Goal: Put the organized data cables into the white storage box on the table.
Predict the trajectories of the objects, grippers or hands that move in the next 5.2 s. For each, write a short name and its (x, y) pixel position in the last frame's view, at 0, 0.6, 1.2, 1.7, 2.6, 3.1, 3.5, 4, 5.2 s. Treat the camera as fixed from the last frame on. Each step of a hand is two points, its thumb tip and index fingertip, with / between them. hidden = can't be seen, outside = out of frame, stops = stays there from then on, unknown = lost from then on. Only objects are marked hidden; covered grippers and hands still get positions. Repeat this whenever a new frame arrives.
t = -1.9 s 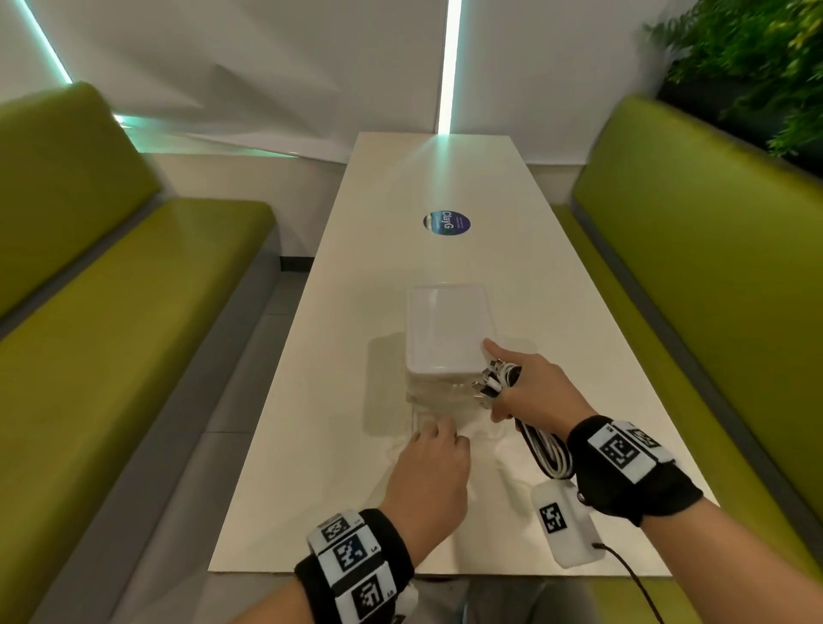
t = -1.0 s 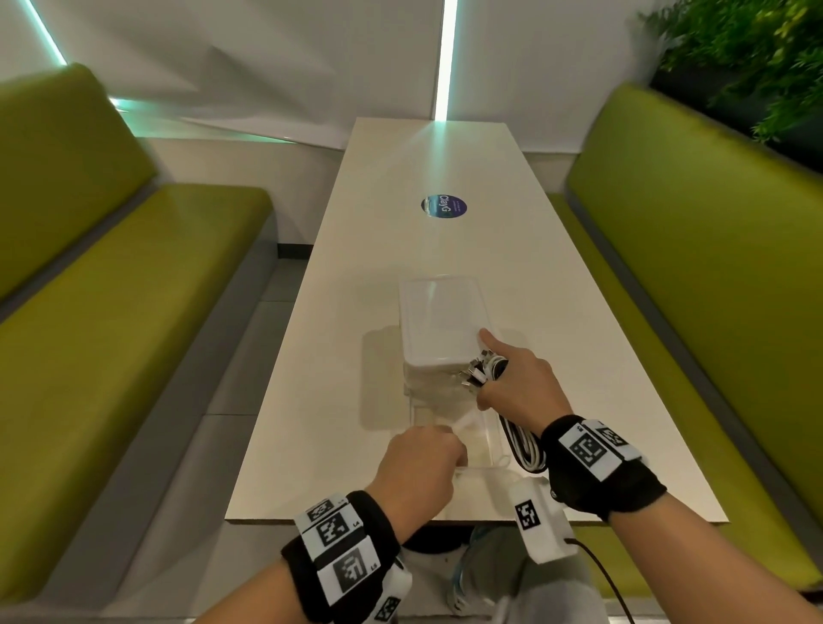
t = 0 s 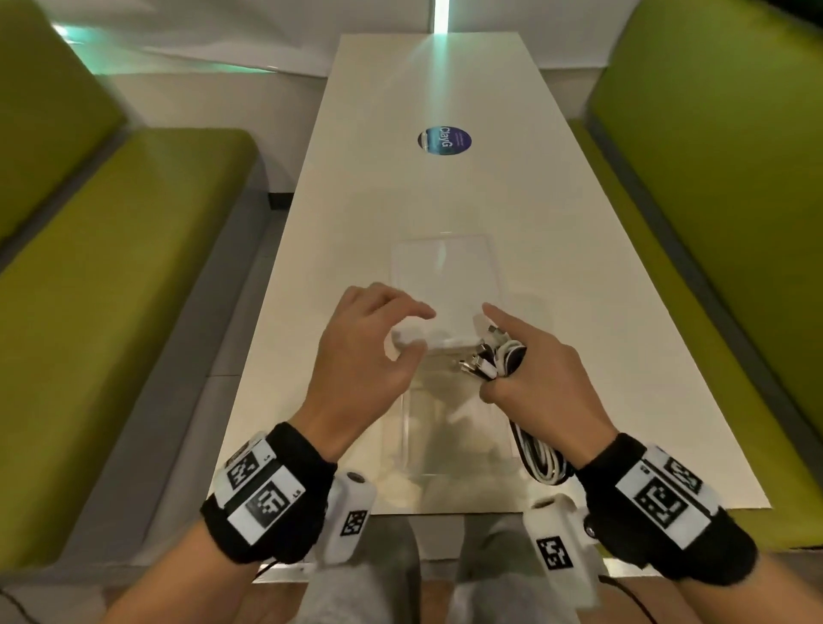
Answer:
bundle of black and white cables: (517, 405) (438, 386) (438, 390) (431, 388) (475, 432) (460, 428) (466, 403) (454, 396) (461, 390)
white storage box: (446, 301) (450, 295) (440, 290) (439, 294) (429, 304) stops
left hand: (421, 340)/(432, 315) (427, 337)/(437, 315) (416, 327)/(431, 308) (419, 326)/(431, 310) (443, 394)/(453, 379) (430, 424)/(440, 425) (435, 418)/(458, 383) (443, 460)/(463, 402) (445, 420)/(446, 341)
right hand: (489, 390)/(477, 304) (444, 398)/(450, 388) (442, 406)/(450, 396) (440, 390)/(445, 404) (441, 432)/(445, 417) (455, 443)/(463, 391) (463, 421)/(471, 394) (443, 434)/(465, 398) (452, 384)/(456, 383)

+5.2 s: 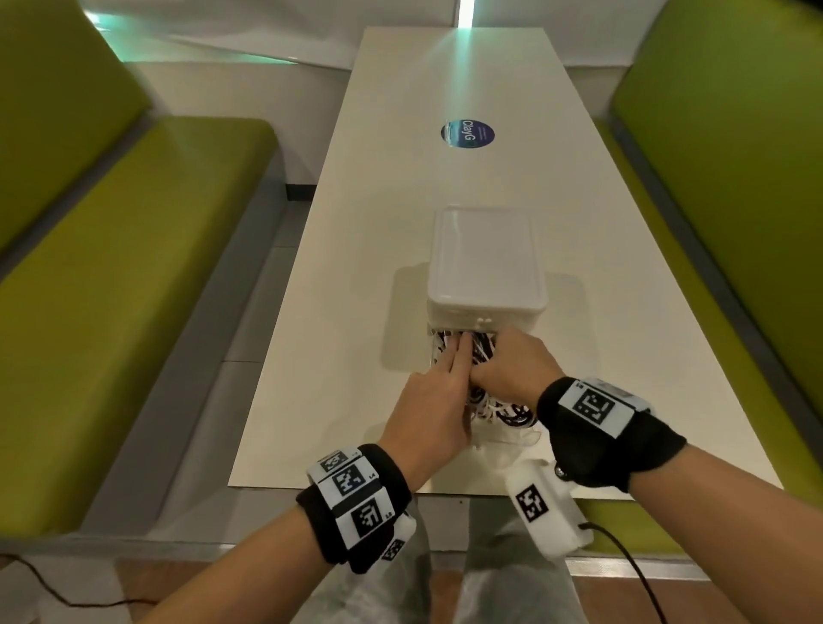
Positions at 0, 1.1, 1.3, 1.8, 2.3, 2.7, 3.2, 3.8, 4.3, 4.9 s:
bundle of black and white cables: (484, 376) (461, 360) (468, 372) (468, 363) (462, 349) (466, 349) (464, 346) stops
white storage box: (486, 269) (486, 269) (486, 269) (486, 269) (486, 269) (486, 269) (486, 269) (486, 269) (486, 269) (484, 243)
left hand: (466, 404)/(470, 327) (462, 404)/(460, 337) (466, 407)/(463, 352) (476, 410)/(461, 344) (465, 375)/(451, 330) (461, 375)/(458, 326) (457, 386)/(457, 346) (439, 385)/(456, 342) (441, 350)/(455, 339) (444, 275)/(454, 250)
right hand: (475, 370)/(478, 369) (467, 397)/(481, 364) (469, 392)/(476, 336) (461, 407)/(480, 344) (467, 447)/(478, 370) (481, 412)/(482, 352) (485, 413)/(478, 355) (511, 391)/(463, 347) (500, 403)/(450, 360) (482, 395)/(456, 353)

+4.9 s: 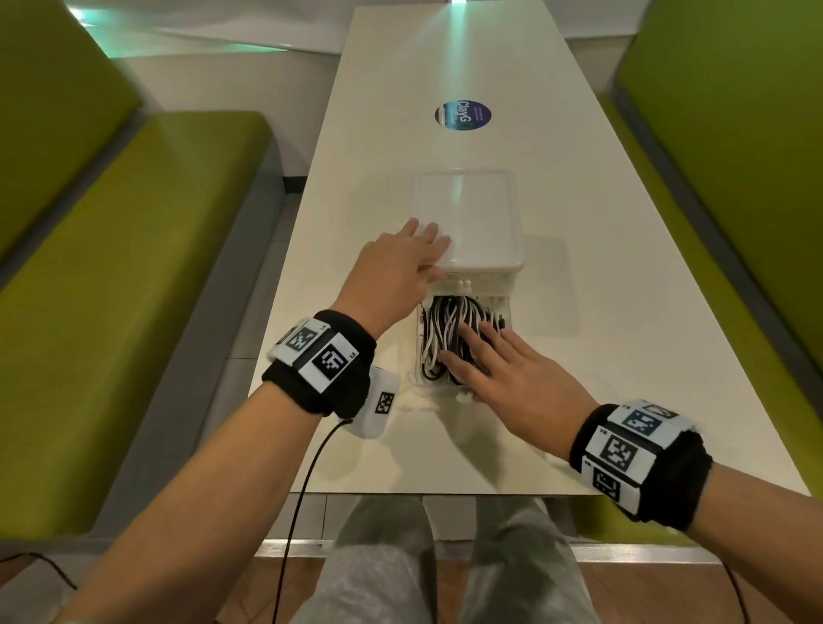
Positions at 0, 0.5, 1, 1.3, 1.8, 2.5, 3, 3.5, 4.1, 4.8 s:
bundle of black and white cables: (457, 335) (455, 331) (453, 322) (446, 319) (449, 320) (459, 319) (455, 308) (456, 301) (455, 301) (459, 295)
white storage box: (467, 233) (457, 228) (458, 230) (461, 232) (454, 230) (446, 227) (443, 225) (450, 223) (453, 223) (455, 203)
clear plastic drawer: (463, 347) (461, 340) (461, 330) (456, 327) (459, 326) (458, 328) (456, 316) (456, 308) (454, 305) (456, 296)
left hand: (436, 266)/(447, 239) (429, 264)/(436, 245) (425, 259)/(431, 252) (428, 258)/(435, 246) (424, 283)/(442, 240) (436, 343)/(437, 239) (437, 326)/(437, 242) (433, 314)/(432, 239) (444, 310)/(409, 269) (427, 278)/(407, 269)
right hand: (481, 389)/(452, 347) (479, 377)/(448, 336) (480, 359)/(445, 321) (474, 353)/(439, 317) (490, 354)/(441, 315) (476, 353)/(484, 293) (478, 337)/(482, 260) (471, 311)/(483, 239) (473, 304)/(505, 268) (489, 275)/(505, 279)

